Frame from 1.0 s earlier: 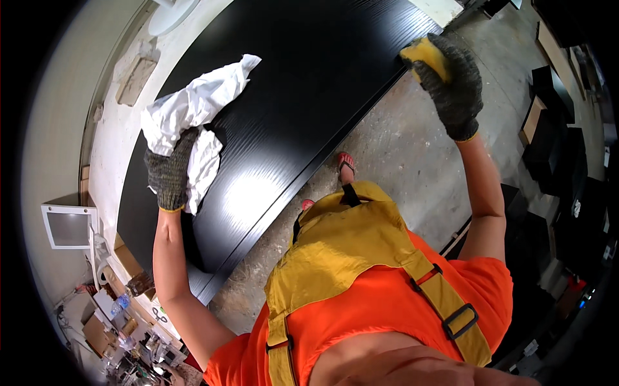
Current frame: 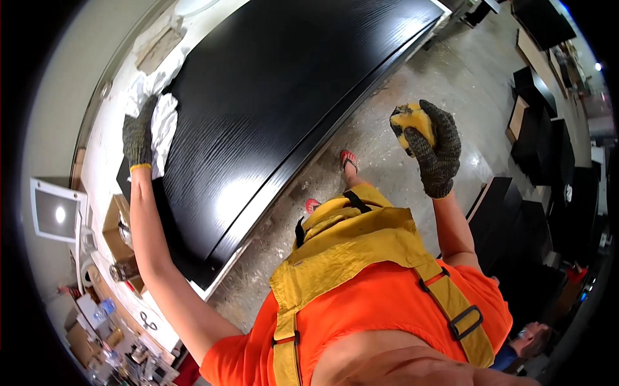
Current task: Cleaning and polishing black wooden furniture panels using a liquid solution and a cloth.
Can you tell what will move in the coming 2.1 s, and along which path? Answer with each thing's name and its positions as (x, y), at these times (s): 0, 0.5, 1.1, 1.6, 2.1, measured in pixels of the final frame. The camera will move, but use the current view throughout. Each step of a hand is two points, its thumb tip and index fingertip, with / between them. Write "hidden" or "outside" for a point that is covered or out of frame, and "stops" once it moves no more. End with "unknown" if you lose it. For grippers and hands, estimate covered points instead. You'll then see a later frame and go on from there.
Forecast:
white cloth: (160, 111) (160, 116) (164, 111) (168, 147) (175, 192)
yellow sponge: (412, 125) (420, 72) (357, 116) (359, 109) (266, 220)
large black wooden panel: (271, 106) (275, 110) (266, 112) (266, 117) (266, 117)
left hand: (152, 109)/(149, 96) (155, 113)/(139, 119) (159, 107)/(140, 112) (167, 156)/(153, 149) (166, 171)/(152, 157)
right hand: (406, 132)/(420, 104) (411, 80)/(423, 56) (343, 134)/(345, 105) (348, 123)/(358, 92) (275, 238)/(252, 221)

